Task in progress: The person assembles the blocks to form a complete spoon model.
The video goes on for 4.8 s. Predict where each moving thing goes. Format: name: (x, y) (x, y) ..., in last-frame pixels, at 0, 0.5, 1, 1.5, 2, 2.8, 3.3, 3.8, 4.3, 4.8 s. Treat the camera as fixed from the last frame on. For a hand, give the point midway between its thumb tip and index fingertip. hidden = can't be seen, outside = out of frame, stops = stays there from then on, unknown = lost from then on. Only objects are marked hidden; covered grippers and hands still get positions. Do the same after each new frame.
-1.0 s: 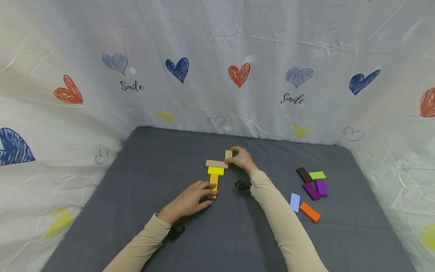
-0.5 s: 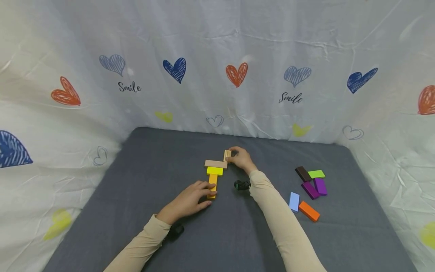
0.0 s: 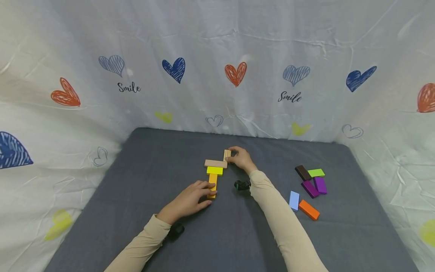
dark plum purple block: (310, 190) (310, 190) (310, 190) (310, 190) (310, 190) (310, 190) (310, 189) (310, 189) (312, 187) (303, 179)
right hand: (225, 154) (226, 153) (235, 155) (262, 163) (301, 178) (314, 194) (313, 196) (314, 195) (316, 192) (306, 183)

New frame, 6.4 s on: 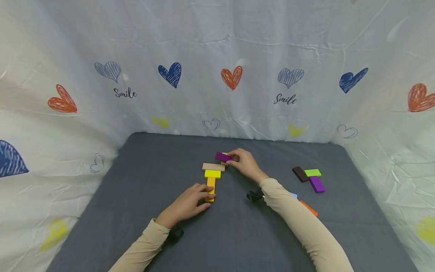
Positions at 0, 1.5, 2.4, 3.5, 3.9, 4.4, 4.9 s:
dark plum purple block: (224, 157) (214, 160) stops
right hand: (225, 159) (216, 160) (215, 160) (216, 159) (216, 159) (224, 155) (245, 170)

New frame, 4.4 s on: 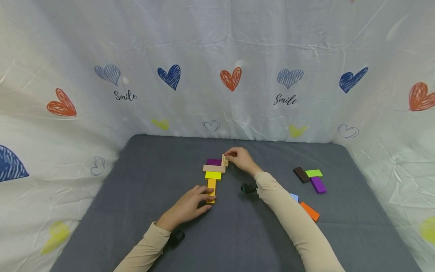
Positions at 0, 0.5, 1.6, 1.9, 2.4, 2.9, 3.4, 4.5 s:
bright violet block: (318, 185) (318, 185) (318, 185) (318, 185) (322, 182) (297, 175) (271, 169) (223, 154)
right hand: (224, 157) (245, 171) (321, 189) (321, 191) (326, 188) (301, 178) (275, 171) (225, 156)

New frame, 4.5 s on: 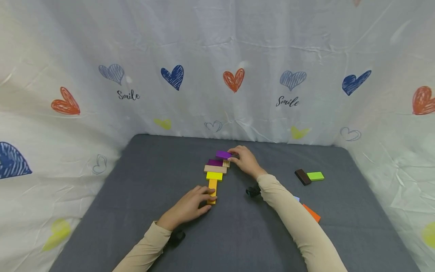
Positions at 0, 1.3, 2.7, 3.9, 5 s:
bright violet block: (224, 155) (217, 156) stops
right hand: (226, 156) (219, 156) (220, 156) (234, 165) (310, 180)

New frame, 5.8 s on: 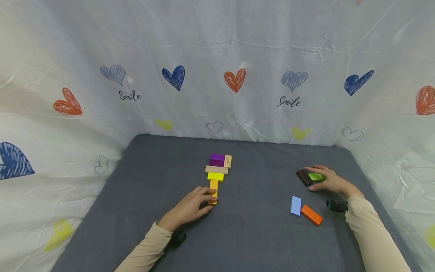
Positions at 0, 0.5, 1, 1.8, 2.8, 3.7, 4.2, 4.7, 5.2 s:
dark brown block: (304, 178) (305, 178) (305, 178) (303, 178) (303, 180) (291, 178) (289, 179) (283, 178) (276, 174)
right hand: (306, 179) (305, 179) (304, 179) (303, 179) (304, 181) (292, 179) (290, 178) (283, 178) (276, 175)

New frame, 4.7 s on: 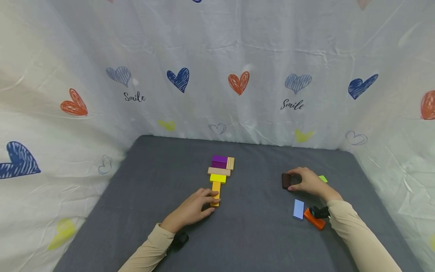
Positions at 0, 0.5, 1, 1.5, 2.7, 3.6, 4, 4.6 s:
dark brown block: (286, 181) (279, 177) (252, 166) (230, 162) (210, 159) stops
right hand: (286, 181) (279, 177) (253, 167) (229, 162) (209, 159) stops

